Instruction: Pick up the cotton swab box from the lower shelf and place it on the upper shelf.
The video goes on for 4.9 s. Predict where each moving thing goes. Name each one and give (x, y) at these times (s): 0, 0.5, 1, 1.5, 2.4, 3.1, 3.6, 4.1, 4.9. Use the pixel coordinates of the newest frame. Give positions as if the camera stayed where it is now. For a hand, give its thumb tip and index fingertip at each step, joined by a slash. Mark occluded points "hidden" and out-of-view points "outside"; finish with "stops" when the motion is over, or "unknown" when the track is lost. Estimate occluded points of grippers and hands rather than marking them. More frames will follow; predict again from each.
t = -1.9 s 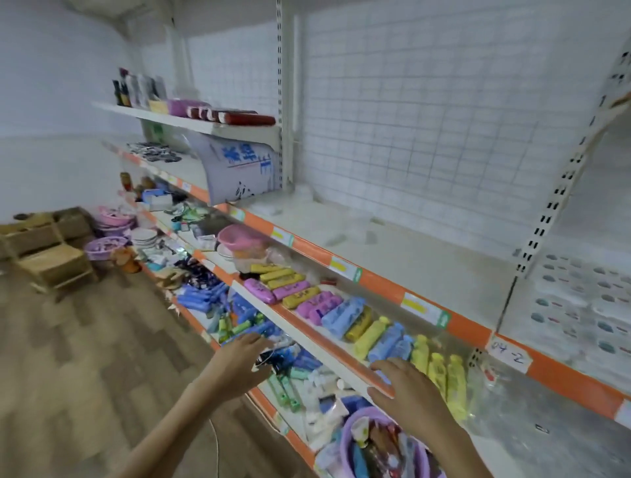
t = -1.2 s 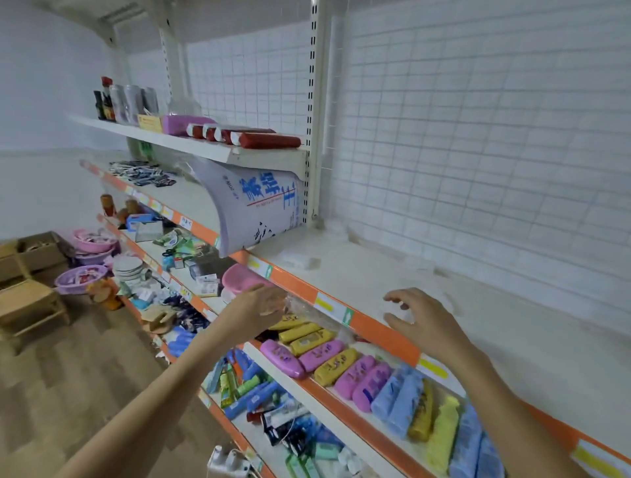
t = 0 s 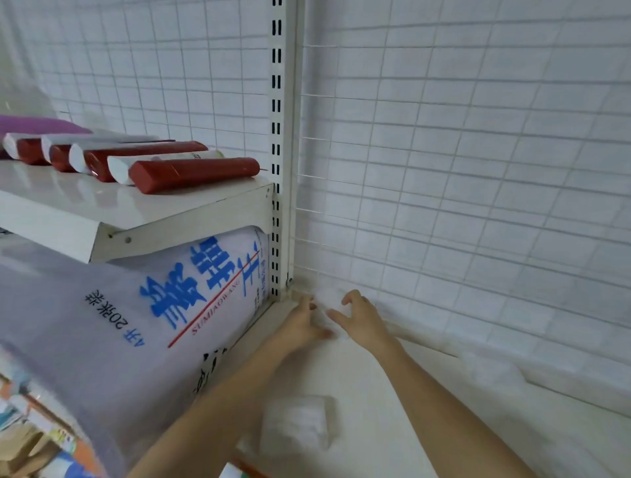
clear rectangular cotton swab box: (319, 317) (327, 319) (338, 330) (340, 341) (388, 356) hidden hidden hidden hidden
clear rectangular cotton swab box: (332, 300) (337, 304) (372, 321) (409, 362) (530, 420) hidden hidden hidden hidden
left hand: (329, 333)/(316, 302) (339, 336)/(315, 282) (339, 340)/(326, 319) (333, 315)/(324, 339) (375, 378)/(380, 336) unknown
right hand: (328, 311)/(343, 305) (323, 314)/(333, 294) (387, 304)/(378, 310) (428, 351)/(427, 366) (517, 453)/(551, 404) unknown

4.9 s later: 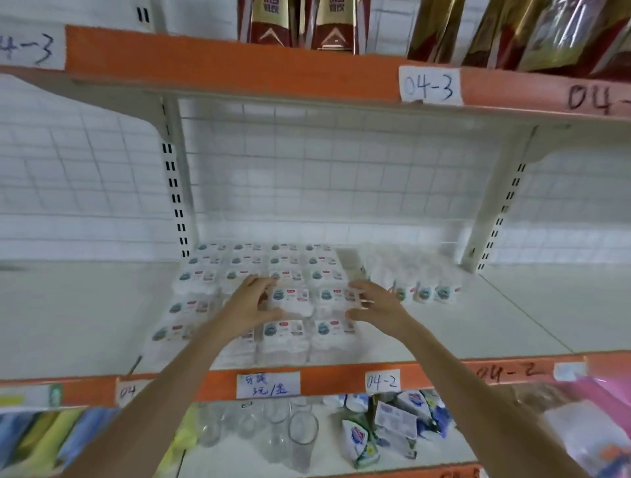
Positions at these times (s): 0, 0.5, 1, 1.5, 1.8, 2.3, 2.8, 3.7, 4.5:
left hand: (285, 311)/(278, 278) (283, 310)/(274, 283) (285, 308)/(275, 284) (260, 340)/(254, 310) outside/(205, 477) unknown
right hand: (345, 316)/(349, 288) (339, 317)/(341, 290) (338, 311)/(343, 283) (365, 350)/(363, 313) (370, 473)/(358, 425) outside outside outside outside

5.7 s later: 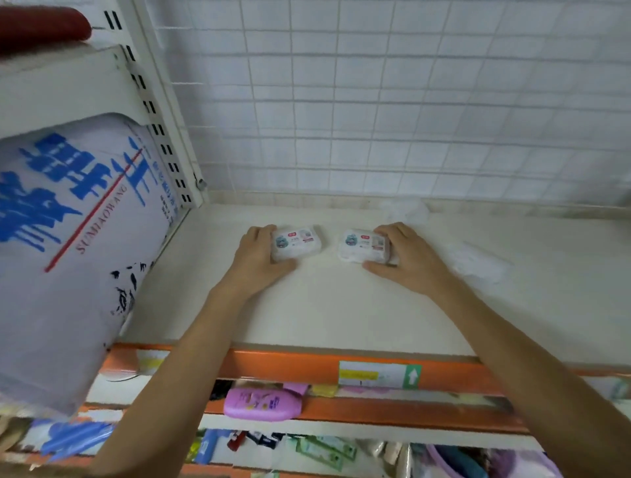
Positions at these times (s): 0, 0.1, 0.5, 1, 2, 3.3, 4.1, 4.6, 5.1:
clear rectangular cotton swab box: (295, 242) (295, 243) (398, 254) outside outside outside outside stops
clear rectangular cotton swab box: (364, 246) (367, 246) (527, 295) outside outside outside outside stops
left hand: (293, 261)/(273, 225) (294, 261)/(277, 228) (383, 280)/(396, 231) outside outside outside outside outside outside
right hand: (364, 264)/(374, 233) (366, 264)/(377, 231) (522, 322)/(549, 271) outside outside outside outside outside outside

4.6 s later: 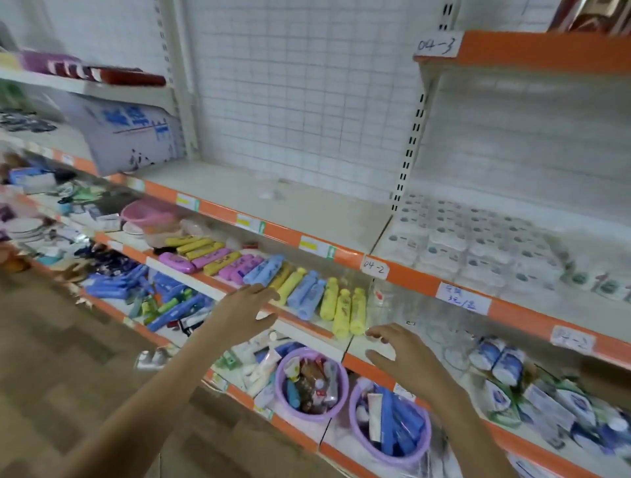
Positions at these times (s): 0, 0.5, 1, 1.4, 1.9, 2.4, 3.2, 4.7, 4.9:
clear rectangular cotton swab box: (266, 177) (266, 177) (266, 177) (266, 177) (266, 177) (268, 178) (246, 175) (277, 202) (301, 236)
clear rectangular cotton swab box: (266, 193) (266, 193) (266, 193) (266, 193) (266, 193) (265, 189) (263, 186) (307, 260) (322, 330)
left hand: (277, 310)/(280, 291) (174, 284)/(178, 266) (153, 214)/(157, 202) (194, 178)/(198, 170) (242, 174)/(247, 161) (260, 180)/(267, 172) (245, 164)/(237, 172) (262, 208)/(280, 192) (282, 243)/(306, 224)
right hand: (364, 347)/(362, 327) (256, 286)/(256, 269) (225, 218)/(227, 207) (246, 191)/(251, 182) (252, 196)/(267, 179) (256, 195)/(269, 184) (266, 176)/(265, 187) (285, 267)/(308, 248) (291, 336)/(323, 321)

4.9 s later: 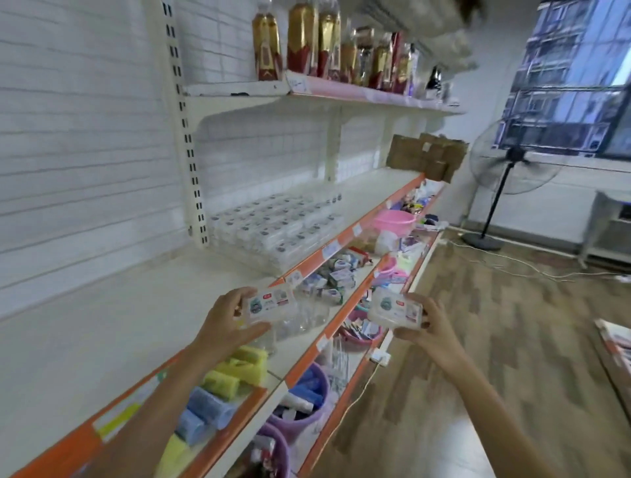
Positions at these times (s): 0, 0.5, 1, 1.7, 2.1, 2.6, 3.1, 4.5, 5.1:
clear rectangular cotton swab box: (269, 305) (345, 269) (338, 217) (329, 217) (320, 221) (317, 223) (317, 223) (321, 219) (321, 219)
clear rectangular cotton swab box: (396, 309) (453, 294) (407, 219) (340, 212) (333, 213) (335, 212) stops
left hand: (271, 328)/(256, 292) (348, 284)/(333, 260) (347, 221)/(323, 215) (346, 217)/(309, 216) (334, 227)/(309, 223) (327, 232)/(307, 222) (323, 228)/(307, 222) (334, 242)/(330, 236) (339, 240)/(331, 229)
right hand: (395, 337)/(402, 299) (452, 313)/(460, 284) (410, 232)/(409, 211) (349, 216)/(340, 204) (341, 222)/(334, 207) (343, 220)/(335, 205) (340, 215)/(331, 205) (350, 221)/(343, 208) (346, 245)/(329, 239)

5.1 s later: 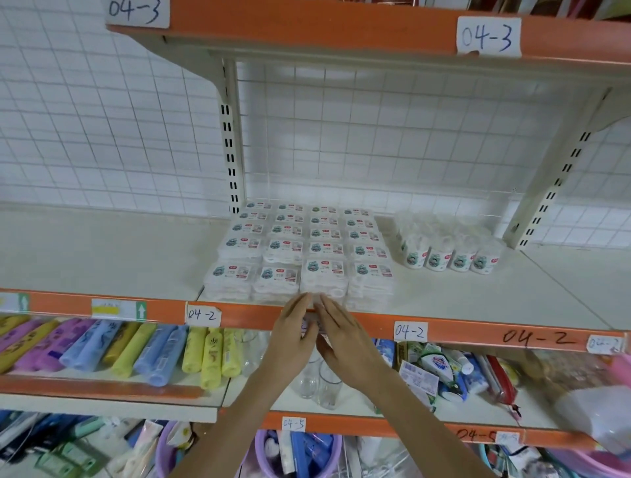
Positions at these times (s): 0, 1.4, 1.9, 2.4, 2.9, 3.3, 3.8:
left hand: (310, 317)/(316, 293) (347, 246)/(337, 245) (426, 237)/(418, 229) (426, 246)/(423, 231) (424, 244)/(423, 233) (433, 234)/(430, 219) (477, 243)/(471, 233)
right hand: (316, 334)/(313, 306) (404, 247)/(402, 242) (460, 240)/(450, 236) (449, 245)/(440, 239) (449, 243)/(442, 239) (466, 231)/(458, 222) (502, 246)/(494, 238)

